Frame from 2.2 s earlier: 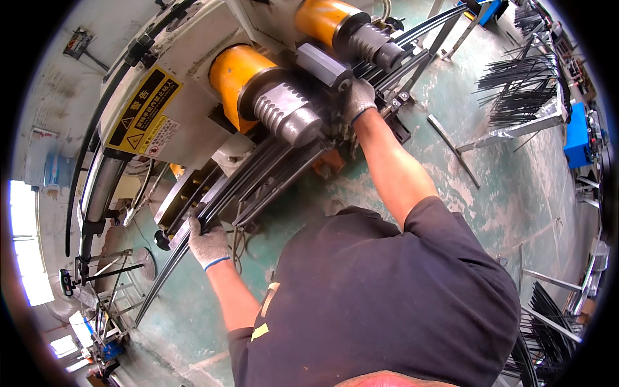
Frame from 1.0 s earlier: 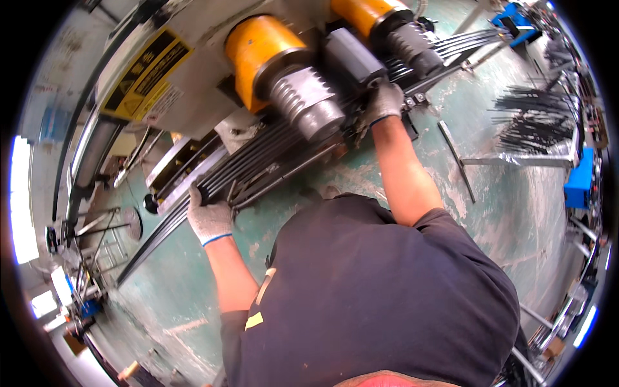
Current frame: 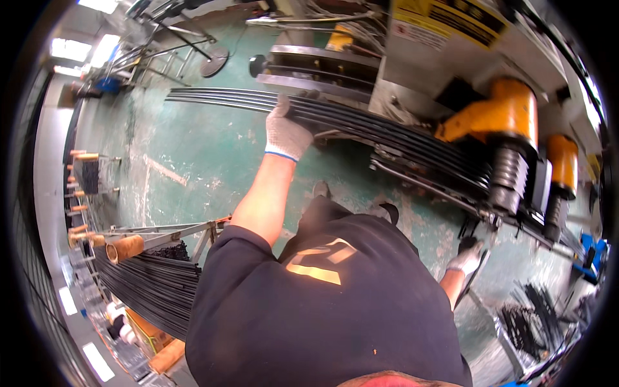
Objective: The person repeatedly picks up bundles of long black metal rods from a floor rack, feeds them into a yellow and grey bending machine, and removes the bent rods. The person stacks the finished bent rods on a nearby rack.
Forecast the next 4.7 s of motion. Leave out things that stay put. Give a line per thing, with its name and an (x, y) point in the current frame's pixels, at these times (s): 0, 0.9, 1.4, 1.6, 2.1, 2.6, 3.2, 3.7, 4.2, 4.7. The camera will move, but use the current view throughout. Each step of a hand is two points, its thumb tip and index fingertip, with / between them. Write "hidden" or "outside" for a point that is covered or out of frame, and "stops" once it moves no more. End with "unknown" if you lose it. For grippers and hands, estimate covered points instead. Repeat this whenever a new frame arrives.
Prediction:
bundle of long black metal rods: (464, 166) (437, 156) (467, 174) (467, 170) (464, 187) (464, 187) (464, 187) (492, 159) (506, 170) (511, 175)
left hand: (281, 93)/(307, 90) (169, 90)/(177, 84) (174, 92)/(180, 86) (170, 94)/(180, 88) (226, 127)/(240, 124) (328, 154)/(329, 152) (312, 119)/(325, 112) (282, 89)/(298, 80) outside unknown
right hand: (482, 241)/(473, 240) (426, 243)/(419, 246) (408, 251)/(406, 253) (402, 252)/(397, 257) (428, 225)/(425, 229) (452, 222)/(448, 224) (505, 220)/(502, 212) (531, 196)/(525, 188) (536, 188)/(529, 179) (537, 192)/(535, 186)

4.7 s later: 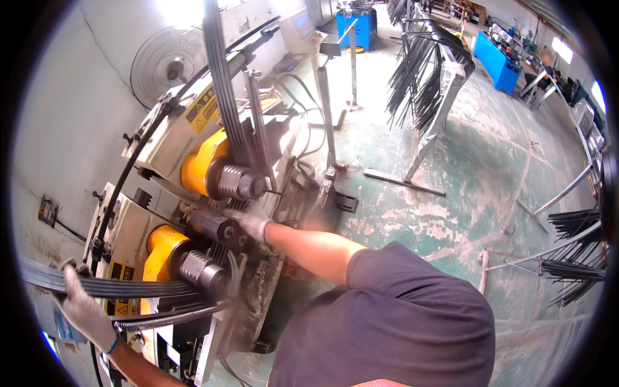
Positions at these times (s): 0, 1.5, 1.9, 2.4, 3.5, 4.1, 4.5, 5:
bundle of long black metal rods: (232, 227) (229, 227) (229, 229) (235, 237) (231, 250) (431, 163) (471, 85) (448, 54)
left hand: (65, 267)/(66, 263) (79, 230)/(70, 221) (77, 245)/(71, 237) (82, 262)/(85, 255) (85, 275)/(87, 272) (286, 318)/(280, 305) (414, 198)/(412, 195) (420, 158)/(413, 160)
right hand: (226, 211)/(233, 201) (224, 215)/(227, 205) (226, 216)/(228, 210) (233, 221)/(232, 223) (231, 226)/(233, 224) (425, 139)/(425, 142) (465, 69)/(468, 68) (445, 56)/(447, 50)

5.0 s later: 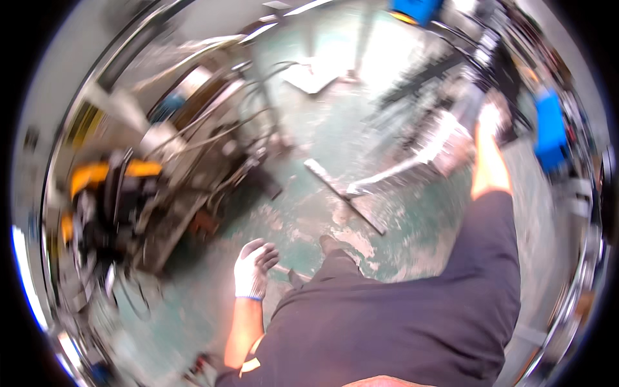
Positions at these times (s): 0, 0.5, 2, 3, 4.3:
bundle of long black metal rods: hidden hidden outside outside (100, 258)
left hand: (263, 251)/(263, 243) (224, 336)/(223, 331) outside outside (88, 313)/(88, 306)
right hand: (483, 101)/(493, 94) (292, 257)/(296, 248) outside (144, 316)/(138, 316) (113, 214)/(116, 207)

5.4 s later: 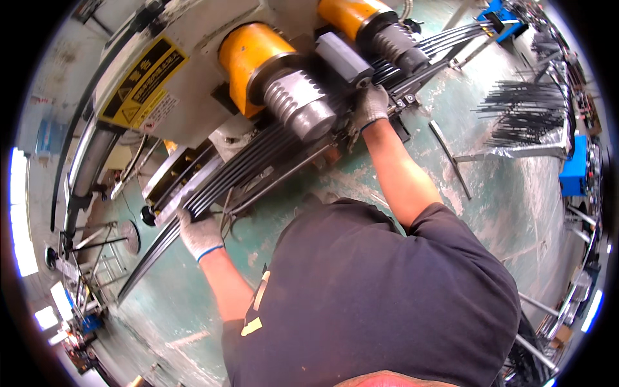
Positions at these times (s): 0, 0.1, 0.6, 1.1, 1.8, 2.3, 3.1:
bundle of long black metal rods: (339, 102) (340, 104) (348, 102) (283, 133) (246, 159) (221, 173) (239, 166)
left hand: (177, 206)/(185, 193) (186, 197)/(195, 184) (174, 215)/(177, 203) (161, 232)/(167, 212) (127, 306)/(129, 294) (120, 299)/(123, 294) (119, 290)/(120, 282)
right hand: (367, 74)/(357, 79) (367, 76)/(358, 82) (387, 125)/(385, 109) (393, 136)/(388, 131) (372, 193)/(370, 203) (340, 185)/(341, 193) (352, 193)/(352, 197)

